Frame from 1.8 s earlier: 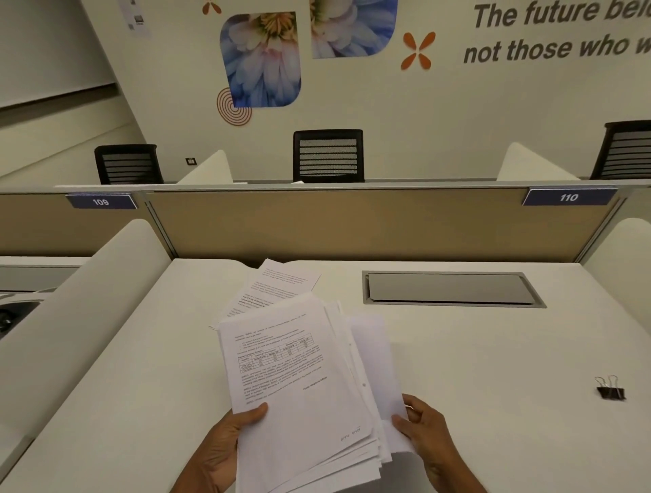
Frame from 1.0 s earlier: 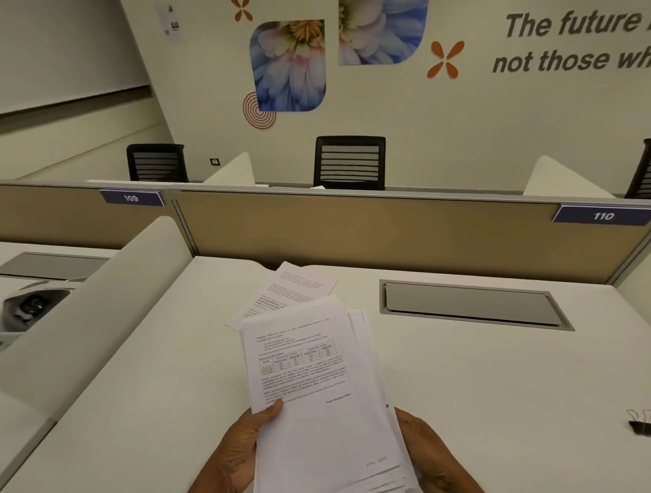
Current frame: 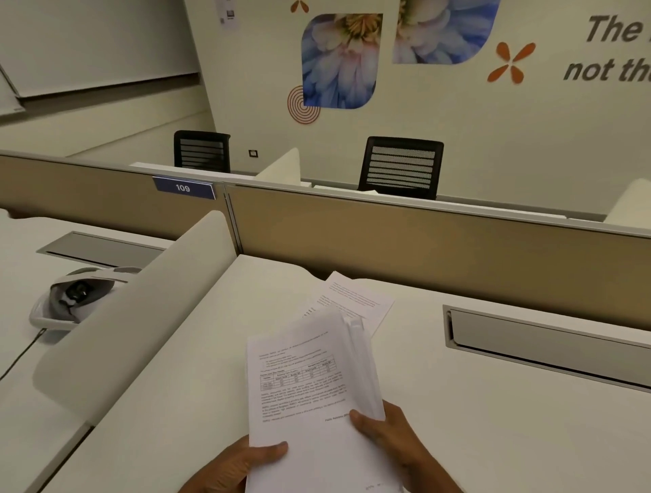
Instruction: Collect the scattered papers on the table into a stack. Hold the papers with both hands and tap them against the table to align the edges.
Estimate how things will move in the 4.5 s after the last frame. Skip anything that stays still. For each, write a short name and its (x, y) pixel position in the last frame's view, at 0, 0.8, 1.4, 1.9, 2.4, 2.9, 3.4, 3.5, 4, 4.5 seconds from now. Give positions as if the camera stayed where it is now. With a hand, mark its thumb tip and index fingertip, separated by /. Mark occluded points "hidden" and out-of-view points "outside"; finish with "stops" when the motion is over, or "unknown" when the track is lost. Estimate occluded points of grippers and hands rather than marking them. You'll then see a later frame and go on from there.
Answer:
stack of printed papers: (317, 417) (297, 341) (305, 350) (303, 348) (311, 356) (397, 386) (486, 444) (492, 458) (508, 483) outside
printed paper sheet: (348, 304) (352, 309) (350, 307) (350, 303) (381, 351) hidden hidden hidden hidden hidden
left hand: (291, 459)/(294, 427) (265, 352)/(269, 339) (280, 353)/(283, 347) (276, 352)/(276, 341) (274, 363)/(270, 342) (359, 384)/(363, 370) (456, 456)/(445, 417) (468, 464)/(451, 421) (471, 464)/(453, 428) (495, 490)/(479, 443)
right hand: (347, 415)/(348, 405) (352, 343)/(360, 349) (355, 334)/(358, 341) (364, 333)/(363, 338) (400, 367)/(393, 365) (472, 412)/(455, 408) (530, 465)/(522, 436) (532, 479)/(529, 444) outside/(548, 469) outside/(580, 475)

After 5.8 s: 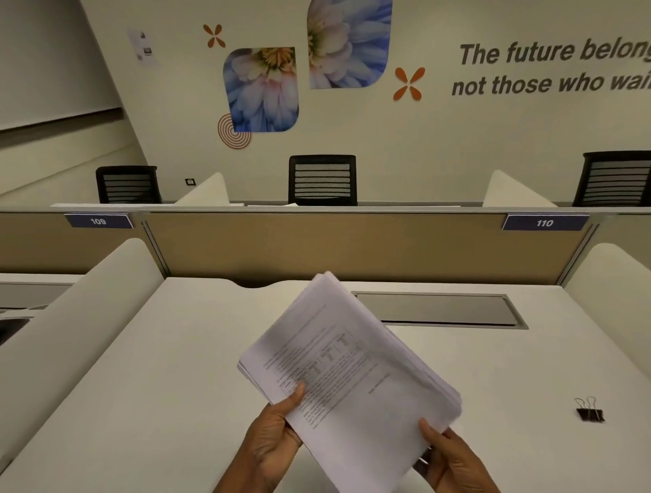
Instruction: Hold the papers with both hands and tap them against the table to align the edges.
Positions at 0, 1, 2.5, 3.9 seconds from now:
stack of printed papers: (351, 384) (352, 413) (352, 412) (363, 407)
left hand: (311, 395)/(311, 379) (300, 418)/(300, 408) (303, 397)/(302, 384) (312, 422)/(308, 394)
right hand: (411, 428)/(407, 415) (402, 412)/(396, 402) (403, 399)/(398, 398) (407, 430)/(408, 414)

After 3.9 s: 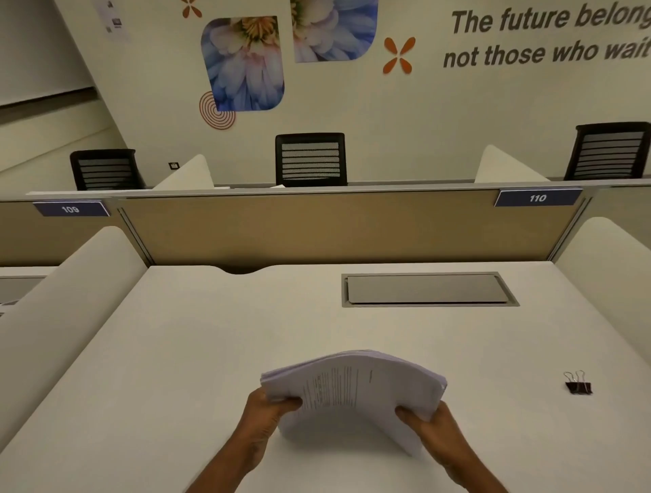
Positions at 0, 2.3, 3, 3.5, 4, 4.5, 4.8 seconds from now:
stack of printed papers: (354, 392) (347, 389) (343, 363) (351, 365) (346, 383) stops
left hand: (303, 410)/(298, 381) (313, 394)/(308, 375) (299, 359)/(300, 339) (317, 345)/(320, 337) (316, 353)/(313, 340) (285, 329)/(309, 339) (275, 325)/(308, 335)
right hand: (399, 413)/(399, 398) (411, 390)/(399, 382) (423, 402)/(408, 384) (380, 382)/(377, 373) (368, 378)/(369, 364) (373, 361)/(370, 347) (368, 363)/(367, 347)

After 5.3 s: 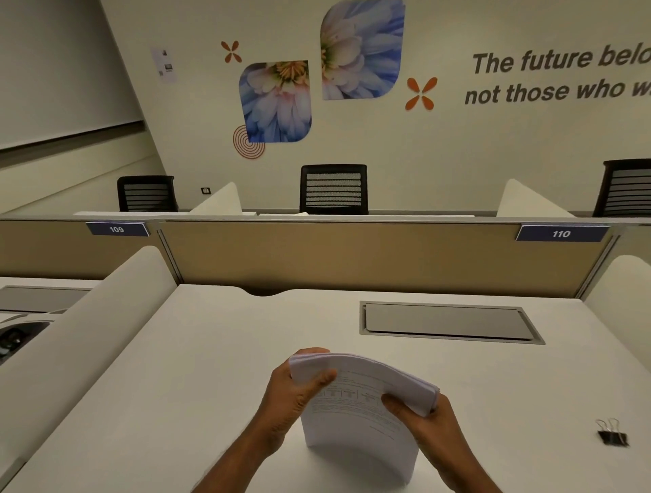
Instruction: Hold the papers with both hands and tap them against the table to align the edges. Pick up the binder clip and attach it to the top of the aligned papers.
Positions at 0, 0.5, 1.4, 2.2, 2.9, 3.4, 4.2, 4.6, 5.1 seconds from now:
stack of printed papers: (361, 412) (364, 415) (394, 414) (369, 447) (524, 463) (557, 454) (540, 441) (537, 446) (503, 468)
black binder clip: (612, 437) (612, 437) (612, 437) (612, 437) (612, 437) (612, 437) (615, 439) (611, 416) (551, 363)
left hand: (333, 370)/(332, 358) (340, 404)/(337, 372) (362, 350)/(372, 356) (383, 389)/(384, 395) (538, 396)/(525, 408) (569, 391)/(568, 410) (553, 383)/(551, 402) (550, 385)/(543, 405) (536, 402)/(521, 416)
right hand: (385, 393)/(387, 371) (389, 399)/(391, 379) (431, 395)/(429, 379) (440, 359)/(445, 333) (554, 366)/(546, 378) (582, 375)/(574, 384) (620, 428)/(619, 429) (621, 404)/(616, 405) (562, 352)/(562, 354)

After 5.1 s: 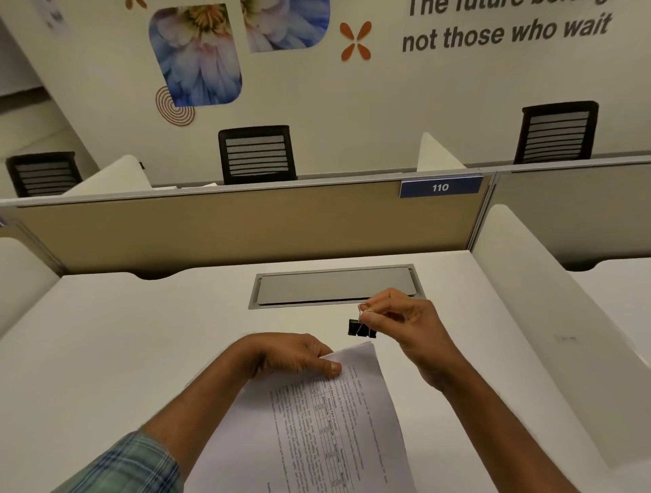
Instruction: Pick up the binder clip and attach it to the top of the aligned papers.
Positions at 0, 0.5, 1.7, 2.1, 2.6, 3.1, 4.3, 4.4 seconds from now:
stack of printed papers: (300, 437) (233, 470) (185, 479) (192, 476) (194, 476) (198, 479) stops
black binder clip: (361, 327) (292, 358) (253, 357) (255, 362) (258, 361) (250, 362) (247, 371) (247, 373)
left hand: (342, 368)/(339, 381) (291, 380)/(285, 395) (248, 389)/(249, 401) (247, 389)/(251, 401) (246, 390)/(249, 405) (246, 394)/(246, 409) (243, 401)/(244, 417) (243, 402)/(244, 417)
right hand: (363, 316)/(361, 318) (284, 342)/(286, 356) (244, 346)/(247, 340) (245, 350)/(249, 347) (249, 351)/(254, 347) (241, 350)/(247, 349) (236, 361)/(250, 364) (237, 366)/(251, 366)

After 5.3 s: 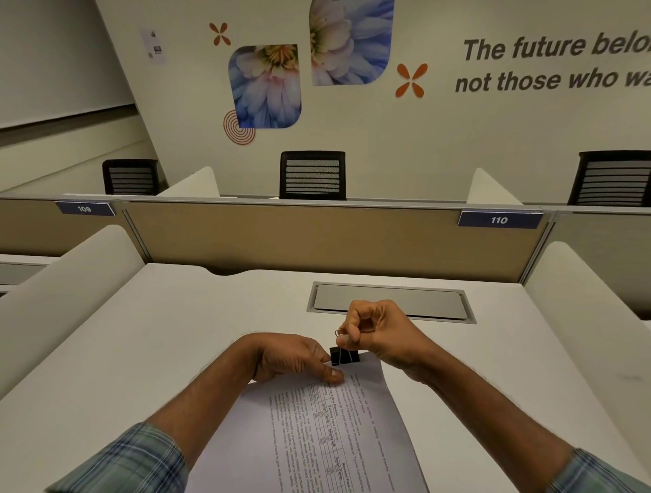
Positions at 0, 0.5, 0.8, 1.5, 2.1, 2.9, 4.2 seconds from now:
stack of printed papers: (303, 439) (303, 439) (308, 435) (308, 423) (314, 426) (316, 430) (339, 432)
black binder clip: (344, 355) (351, 352) (354, 322) (385, 352) (385, 350) (385, 348) (352, 368)
left hand: (342, 375)/(338, 393) (342, 374)/(340, 390) (341, 372)/(341, 388) (328, 360)/(332, 375) (345, 366)/(346, 383) (344, 373)/(345, 387) (354, 363)/(355, 380)
right hand: (338, 341)/(352, 341) (347, 339)/(359, 337) (353, 311)/(369, 313) (387, 345)/(383, 340) (357, 340)/(364, 367) (379, 329)/(369, 343) (355, 352)/(353, 345)

